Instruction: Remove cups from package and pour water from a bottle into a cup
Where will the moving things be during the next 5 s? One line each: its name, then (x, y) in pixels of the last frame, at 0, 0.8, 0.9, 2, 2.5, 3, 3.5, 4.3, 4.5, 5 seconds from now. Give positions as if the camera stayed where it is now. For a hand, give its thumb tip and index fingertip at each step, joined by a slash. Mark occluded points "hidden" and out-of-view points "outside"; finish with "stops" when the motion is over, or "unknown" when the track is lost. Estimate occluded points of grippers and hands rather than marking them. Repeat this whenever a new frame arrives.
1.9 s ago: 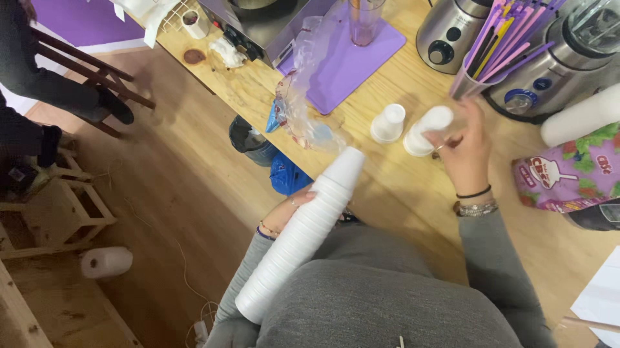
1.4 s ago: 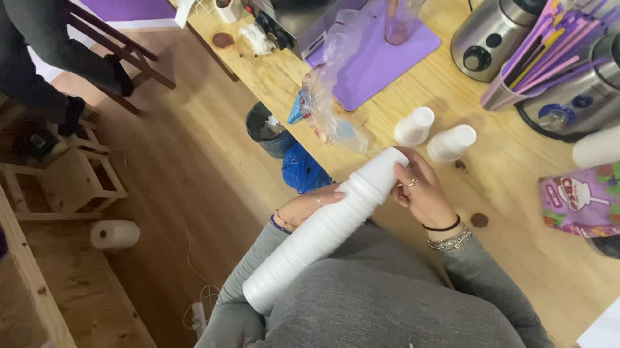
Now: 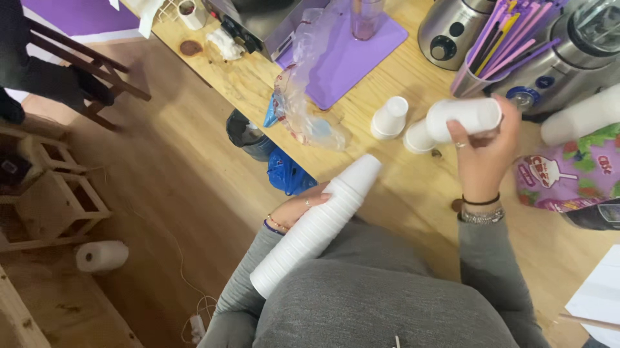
stack of white foam cups: (316, 225) (320, 227) (311, 234) (323, 227) (315, 235) (327, 217) (323, 223) (328, 227) (329, 226) (320, 213)
white foam cup: hidden hidden hidden (373, 183) (465, 118) (434, 126) hidden hidden hidden hidden
white foam cup: hidden hidden hidden hidden hidden hidden hidden (372, 191) (375, 192) (462, 110)
left hand: (332, 200)/(351, 186) (338, 201)/(353, 187) (336, 201)/(351, 188) (345, 204)/(359, 189) (317, 220)/(344, 200) (341, 200)/(353, 190) (341, 204)/(354, 191) (345, 206)/(358, 199) (347, 209)/(361, 201) (336, 181)/(345, 187)
right hand: (451, 127)/(490, 105) (382, 171)/(381, 154) (391, 162)/(392, 145) (383, 189)/(380, 175) (448, 133)/(488, 109) (429, 161)/(436, 155) (394, 159)/(408, 142) (381, 186)/(384, 166) (382, 191)/(383, 168) (450, 117)/(487, 96)

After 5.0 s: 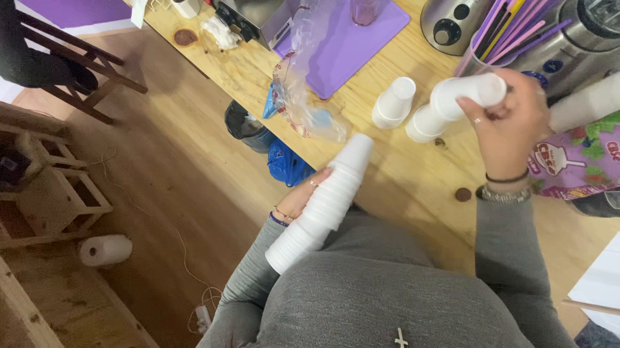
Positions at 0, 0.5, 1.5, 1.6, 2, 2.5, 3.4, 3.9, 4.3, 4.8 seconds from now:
stack of white foam cups: (323, 205) (328, 214) (316, 220) (318, 218) (322, 222) (303, 231) (360, 193) (332, 196) (324, 187) (349, 196)
white foam cup: hidden hidden hidden hidden (362, 184) (475, 106) hidden hidden hidden hidden
white foam cup: hidden hidden hidden hidden hidden hidden (392, 159) (449, 107) (406, 89) hidden
left hand: (338, 173)/(347, 178) (336, 193)/(358, 183) (326, 197)/(350, 193) (332, 196)/(352, 191) (342, 200)/(360, 187) (312, 197)/(331, 193) (372, 173)/(381, 174) (336, 174)/(349, 176) (319, 195)/(325, 173) (347, 189)/(363, 180)
right hand: (456, 104)/(494, 82) (397, 179)/(392, 155) (413, 103)/(437, 77) (402, 127)/(420, 104) (378, 175)/(376, 154) (476, 113)/(502, 89) (407, 164)/(403, 157) (437, 117)/(477, 87) (407, 98)/(442, 53) (374, 176)/(375, 150)

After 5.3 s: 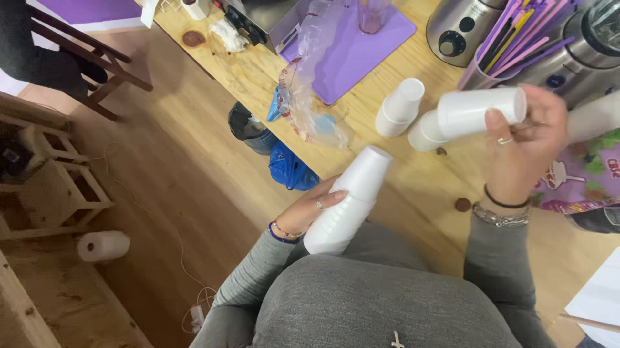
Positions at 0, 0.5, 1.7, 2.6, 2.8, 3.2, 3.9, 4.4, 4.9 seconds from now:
stack of white foam cups: (347, 201) (343, 199) (342, 205) (352, 213) (352, 213) (354, 213) (349, 217) (352, 217) (354, 221)
white foam cup: hidden hidden hidden (473, 129) (501, 103) hidden hidden hidden hidden
left hand: (343, 197)/(362, 186) (338, 200)/(355, 186) (338, 205)/(356, 200) (348, 220)/(364, 203) (343, 229)/(362, 204) (343, 228)/(356, 208) (346, 230)/(356, 211) (345, 227)/(358, 204) (349, 228)/(355, 218)
right hand: (489, 113)/(517, 98) (505, 120)/(511, 116) (477, 87)/(498, 57) (477, 142)/(506, 121) (489, 115)/(537, 95) (483, 148)/(482, 143) (437, 105)/(475, 67) (419, 160)/(422, 145) (471, 157)/(506, 126)

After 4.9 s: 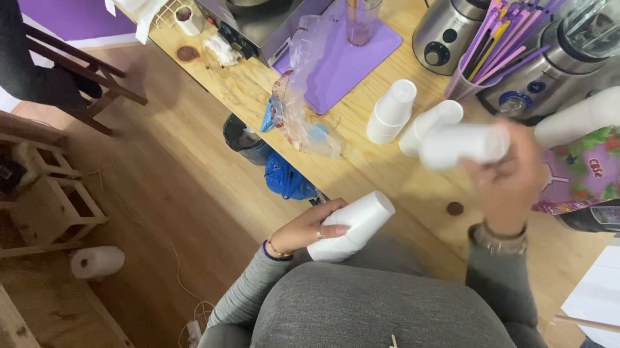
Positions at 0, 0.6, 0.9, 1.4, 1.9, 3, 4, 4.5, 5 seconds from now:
stack of white foam cups: (351, 227) (350, 219) (363, 216) (362, 218) (354, 199) (364, 215) (353, 219) (369, 219) (364, 218)
white foam cup: hidden hidden (376, 198) (440, 80) hidden hidden hidden hidden hidden
white foam cup: hidden hidden hidden hidden hidden hidden hidden (378, 209) (487, 91)
left hand: (346, 234)/(352, 224) (343, 238)/(343, 211) (363, 237)/(364, 199) (360, 248)/(363, 207) (356, 228)/(350, 195) (359, 248)/(357, 208) (360, 261)/(358, 200) (371, 260)/(365, 204) (367, 253)/(368, 211)
right hand: (462, 161)/(494, 130) (476, 156)/(461, 163) (380, 209)/(389, 171) (433, 87)/(471, 54) (394, 190)/(393, 157) (422, 177)/(425, 161) (428, 96)/(454, 70) (376, 224)/(386, 188) (470, 103)/(517, 72)

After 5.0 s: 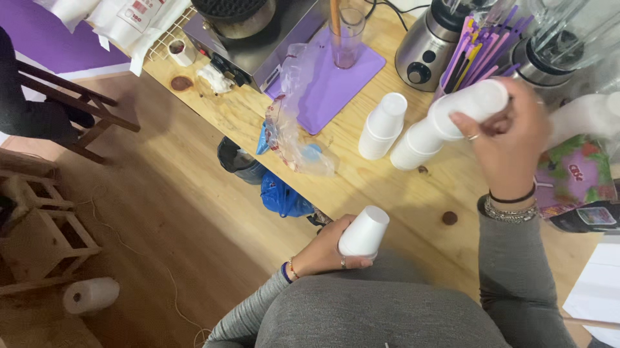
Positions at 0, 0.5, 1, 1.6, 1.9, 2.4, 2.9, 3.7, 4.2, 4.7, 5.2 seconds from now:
stack of white foam cups: (363, 234) (365, 225) (356, 231) (373, 152) hidden hidden hidden hidden hidden hidden hidden
stack of white foam cups: (418, 144) (418, 144) (418, 144) (418, 144) (418, 144) (433, 136) (536, 37) (407, 79) (422, 128) (496, 170) (484, 210)
stack of white foam cups: (382, 127) (382, 127) (382, 127) (382, 127) (382, 127) (382, 127) (382, 127) (380, 136) (434, 187) (481, 231) (507, 260)
clear plastic cup sleeve: (291, 118) (291, 118) (291, 118) (291, 118) (291, 118) (291, 118) (291, 118) (291, 118) (295, 104) (328, 105) (322, 108)
white foam cup: hidden (370, 216) (428, 120) hidden hidden hidden hidden hidden hidden hidden hidden
left hand: (369, 269)/(366, 227) (367, 253)/(365, 215) (365, 256)/(361, 222) (398, 181)/(373, 123) (463, 131)/(462, 88) (370, 140)/(368, 117) (322, 199)/(325, 193) (318, 187)/(317, 183) (292, 159)/(295, 130) (286, 129)/(313, 144) (256, 105)/(266, 115)
right hand: (454, 120)/(494, 90) (381, 227)/(385, 197) (423, 138)/(454, 104) (461, 160)/(470, 149) (418, 173)/(449, 150) (392, 170)/(420, 149) (432, 123)/(461, 90) (366, 162)/(386, 134) (421, 219)/(447, 188) (459, 262)/(487, 237) (498, 295)/(525, 262)

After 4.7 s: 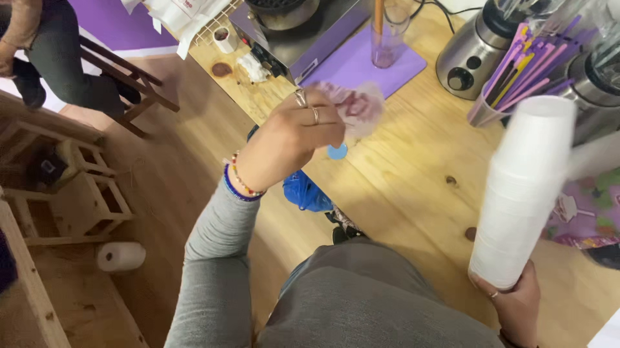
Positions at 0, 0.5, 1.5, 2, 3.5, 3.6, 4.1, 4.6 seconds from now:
stack of white foam cups: (521, 191) (508, 232) (462, 216) (451, 227) (445, 222) (440, 219) (435, 210) (419, 217)
stack of white foam cups: (502, 253) (529, 289) (499, 266) (497, 273) (479, 272) (475, 269) (470, 258) (465, 263)
clear plastic cup sleeve: (351, 106) (349, 109) (323, 107) (325, 114) (328, 120) (323, 119) (324, 112) (325, 114)
left hand: (308, 126)/(332, 143) (286, 100)/(293, 110) (388, 130)/(384, 135) (370, 175)/(386, 141) (386, 197)/(391, 179) (380, 194)/(381, 177) (352, 174)/(350, 173) (381, 165)/(384, 153)
right hand: (474, 282)/(508, 261) (513, 324)/(548, 294) (496, 300)/(520, 269) (495, 308)/(509, 270) (480, 309)/(508, 279) (476, 300)/(501, 274) (466, 294)/(491, 269) (466, 292)/(491, 264)

